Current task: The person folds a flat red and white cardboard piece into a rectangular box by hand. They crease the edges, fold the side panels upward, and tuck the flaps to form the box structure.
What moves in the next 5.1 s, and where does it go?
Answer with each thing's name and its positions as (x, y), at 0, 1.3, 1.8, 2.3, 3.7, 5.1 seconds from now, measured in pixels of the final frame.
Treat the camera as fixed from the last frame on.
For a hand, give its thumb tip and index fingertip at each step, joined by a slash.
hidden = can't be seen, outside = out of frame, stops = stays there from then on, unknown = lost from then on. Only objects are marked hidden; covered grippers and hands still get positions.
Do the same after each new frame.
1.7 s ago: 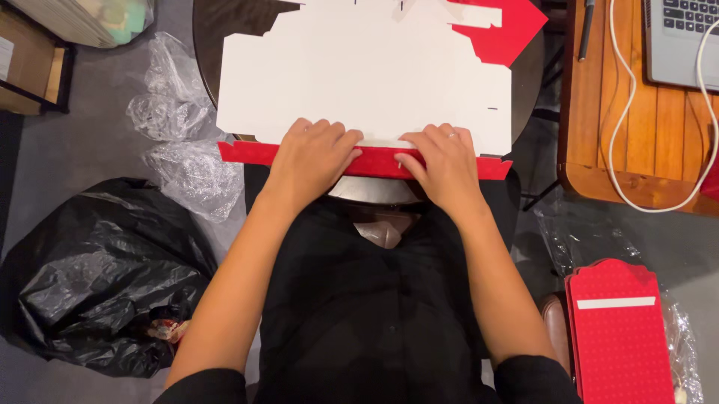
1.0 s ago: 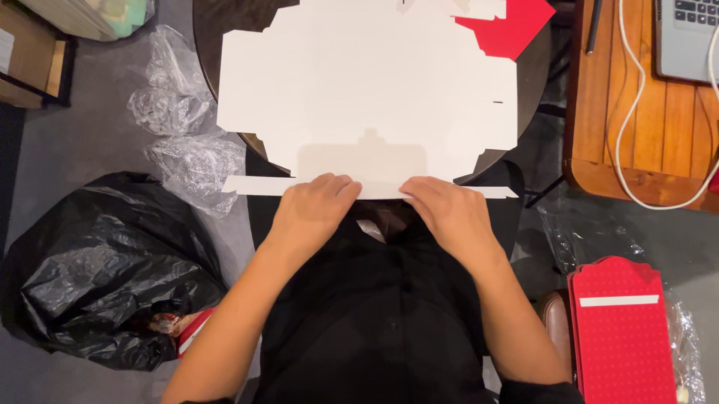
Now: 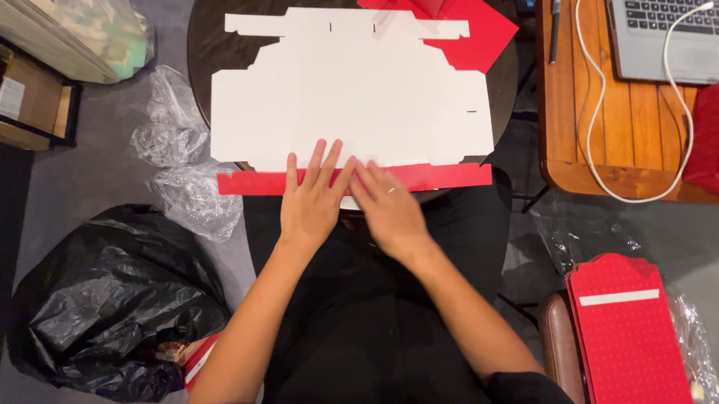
red and white die-cut cardboard box blank: (352, 112) (358, 108) (358, 119) (357, 125) (360, 114) (357, 132)
left hand: (336, 185)/(350, 157) (349, 188)/(349, 144) (351, 195)/(344, 167) (339, 189)/(354, 174) (350, 191)/(364, 165) (346, 206)/(357, 186)
right hand: (361, 200)/(350, 168) (393, 189)/(395, 140) (393, 197)/(394, 166) (389, 191)/(396, 171) (390, 182)/(391, 166) (392, 196)/(391, 181)

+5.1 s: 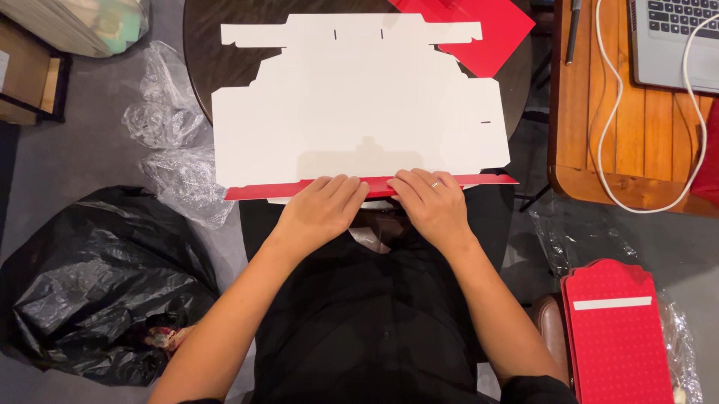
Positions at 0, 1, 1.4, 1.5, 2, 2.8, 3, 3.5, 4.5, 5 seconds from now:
red and white die-cut cardboard box blank: (361, 126) (360, 127) (361, 126) (361, 125) (361, 124) (356, 126) (357, 127) (357, 141) stops
left hand: (346, 202)/(359, 182) (363, 194)/(357, 189) (363, 181)/(355, 177) (354, 178)/(359, 174) (354, 179)/(356, 175) (356, 184)/(320, 187) (365, 187)/(351, 175) (354, 192)/(311, 195) (338, 197)/(301, 192) (349, 202)/(333, 192)
right hand: (394, 194)/(394, 179) (385, 199)/(393, 181) (383, 180)/(394, 178) (378, 185)/(389, 177) (376, 184)/(391, 175) (404, 182)/(430, 175) (389, 185)/(412, 173) (387, 196)/(419, 184) (403, 191)/(434, 185) (377, 198)/(388, 188)

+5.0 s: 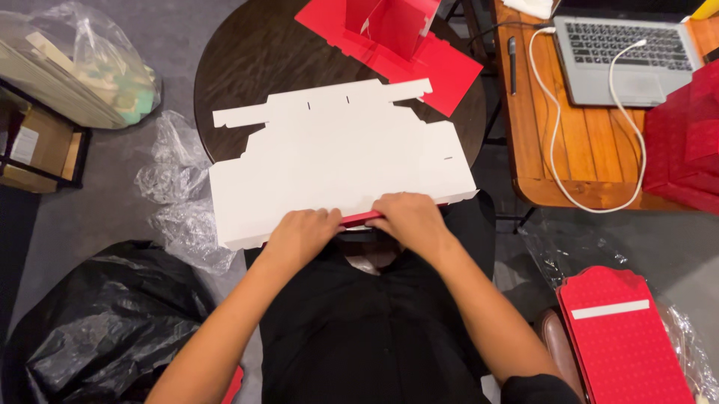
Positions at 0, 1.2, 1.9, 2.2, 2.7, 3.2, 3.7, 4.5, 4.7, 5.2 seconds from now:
red and white die-cut cardboard box blank: (342, 176) (401, 167) (329, 174) (348, 187) (371, 183) (373, 181) (358, 169) (359, 164) (356, 158) (360, 174)
left hand: (343, 230)/(327, 222) (272, 229)/(244, 187) (317, 254)/(291, 224) (354, 293)/(329, 256) (357, 322)/(368, 278) (344, 232)/(336, 235) (339, 253)/(339, 231) (319, 209)/(322, 193) (308, 204)/(304, 160) (283, 243)/(278, 218)
right hand: (367, 223)/(377, 213) (412, 243)/(416, 230) (370, 157)/(357, 112) (372, 308)/(350, 264) (430, 271)/(403, 253) (427, 245)/(428, 232) (417, 213)/(424, 193) (444, 204)/(453, 195) (442, 200)/(448, 191) (454, 210)/(452, 208)

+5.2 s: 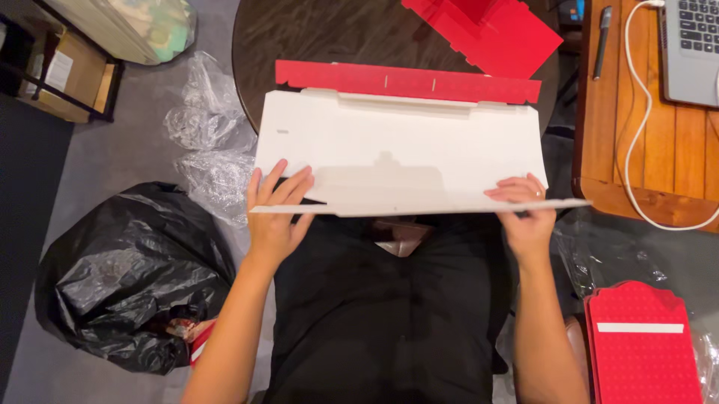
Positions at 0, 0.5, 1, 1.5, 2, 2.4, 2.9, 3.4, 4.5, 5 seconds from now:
red and white die-cut cardboard box blank: (400, 148) (395, 155) (395, 151) (394, 148) (391, 144) (392, 137) (380, 103) (372, 96) (372, 138) (375, 135)
left hand: (309, 210)/(308, 183) (318, 219)/(324, 205) (324, 199)/(309, 192) (321, 182)/(305, 176) (318, 183)/(304, 175) (314, 168)/(297, 163) (376, 215)/(379, 184) (346, 157)/(345, 152) (340, 213)/(333, 166) (336, 199)/(325, 146)
right hand: (494, 201)/(493, 199) (472, 228)/(473, 213) (477, 215)/(482, 207) (477, 187)/(479, 192) (474, 184)/(503, 189) (464, 184)/(463, 169) (376, 211)/(383, 173) (417, 152)/(419, 123) (410, 204)/(426, 155) (471, 176)/(512, 136)

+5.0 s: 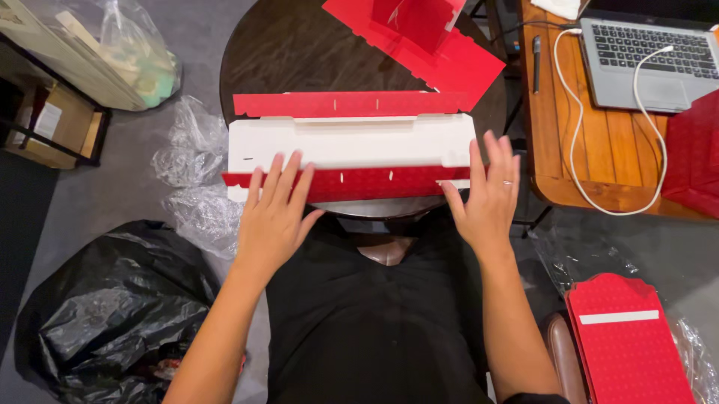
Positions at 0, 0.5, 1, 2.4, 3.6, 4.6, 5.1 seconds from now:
red and white die-cut cardboard box blank: (353, 154) (362, 153) (364, 142) stops
left hand: (320, 213)/(308, 165) (339, 230)/(342, 226) (343, 228)/(345, 221) (340, 231)/(335, 199) (344, 239)/(352, 224) (346, 192)/(337, 185) (355, 228)/(348, 188)
right hand: (441, 184)/(472, 145) (412, 222)/(402, 211) (404, 222)/(395, 209) (379, 225)/(386, 180) (408, 235)/(403, 222) (404, 188)/(409, 178) (361, 235)/(368, 189)

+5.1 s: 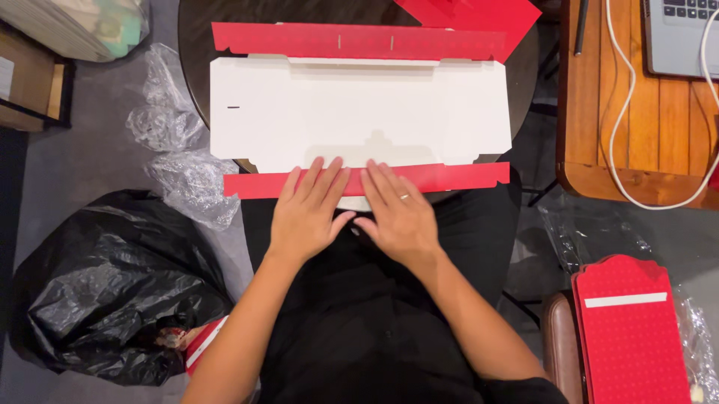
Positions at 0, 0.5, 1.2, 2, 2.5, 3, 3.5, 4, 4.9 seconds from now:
red and white die-cut cardboard box blank: (361, 109) (361, 108) (363, 125) (362, 119) (365, 107) (365, 108) (359, 140) (358, 142) (356, 145)
left hand: (351, 213)/(344, 170) (303, 200)/(294, 164) (337, 203)/(323, 193) (344, 176)/(330, 151) (351, 185)/(340, 149) (340, 175)/(348, 151) (336, 208)/(346, 185) (344, 207)/(346, 200) (361, 198)/(360, 192)
right hand: (359, 221)/(367, 171) (448, 181)/(457, 152) (414, 207)/(422, 189) (391, 200)/(392, 162) (399, 180)/(398, 151) (414, 168)/(404, 146) (407, 195)/(405, 179) (396, 200)/(405, 187) (380, 200)/(384, 187)

